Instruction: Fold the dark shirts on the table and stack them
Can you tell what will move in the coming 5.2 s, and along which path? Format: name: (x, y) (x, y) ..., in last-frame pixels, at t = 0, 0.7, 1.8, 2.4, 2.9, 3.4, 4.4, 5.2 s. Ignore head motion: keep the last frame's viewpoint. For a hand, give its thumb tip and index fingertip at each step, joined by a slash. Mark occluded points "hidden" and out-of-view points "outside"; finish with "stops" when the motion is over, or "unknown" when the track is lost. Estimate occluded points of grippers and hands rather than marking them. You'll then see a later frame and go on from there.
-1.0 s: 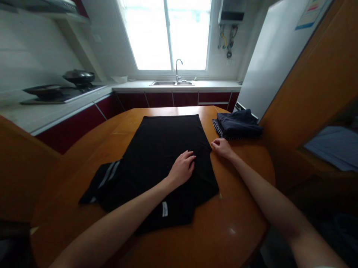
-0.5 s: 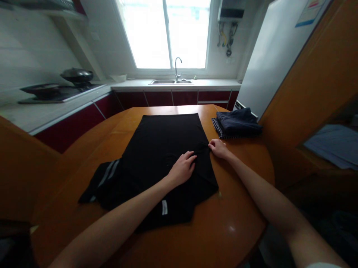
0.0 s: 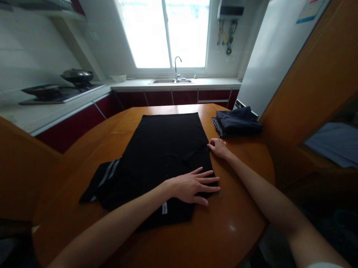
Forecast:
left hand: (209, 208)/(224, 190) (209, 207)/(225, 196) (204, 171)/(207, 165) (196, 166)/(196, 155) (192, 163)/(192, 153) (192, 158)/(189, 149) (95, 199)/(90, 201) (115, 156)/(119, 153)
right hand: (208, 145)/(209, 146) (198, 152)/(195, 143) (211, 150)/(210, 151) (196, 156)/(198, 146) (198, 151)/(200, 141) (196, 157)/(198, 148) (163, 154)/(161, 151) (143, 161)/(143, 154)

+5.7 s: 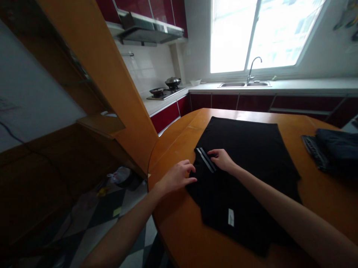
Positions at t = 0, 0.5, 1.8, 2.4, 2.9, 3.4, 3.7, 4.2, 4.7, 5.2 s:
left hand: (196, 178)/(195, 173) (189, 164)/(189, 168) (197, 147)/(198, 145) (202, 166)/(206, 156) (192, 177)/(201, 167) (207, 155)/(210, 148) (197, 146)/(198, 138) (209, 158)/(210, 149) (208, 157)/(208, 147) (216, 169)/(220, 158)
right hand: (212, 158)/(206, 153) (212, 161)/(209, 156) (189, 206)/(190, 186) (191, 205)/(190, 187) (185, 219)/(192, 205) (237, 186)/(232, 176) (282, 165)/(276, 157) (273, 170)/(271, 158) (257, 186)/(253, 169) (256, 187)/(251, 169)

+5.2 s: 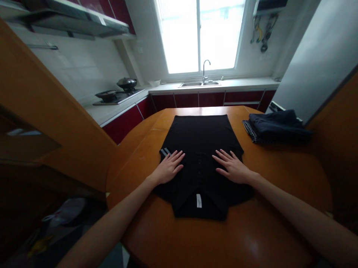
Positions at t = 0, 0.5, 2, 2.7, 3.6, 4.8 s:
left hand: (183, 166)/(186, 155) (169, 153)/(169, 147) (155, 151)/(158, 149) (169, 160)/(176, 153) (175, 162)/(176, 151) (177, 160)/(180, 151)
right hand: (217, 170)/(212, 157) (217, 170)/(212, 158) (246, 147)/(242, 146) (245, 148)/(242, 148) (245, 145)/(241, 145) (216, 165)/(212, 153)

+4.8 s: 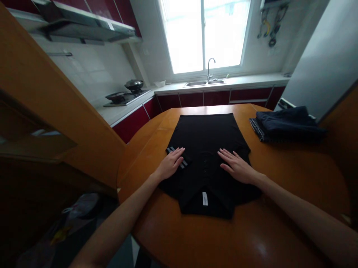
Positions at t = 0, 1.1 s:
left hand: (183, 158)/(185, 149) (178, 171)/(176, 158)
right hand: (222, 163)/(218, 151) (236, 155)/(241, 147)

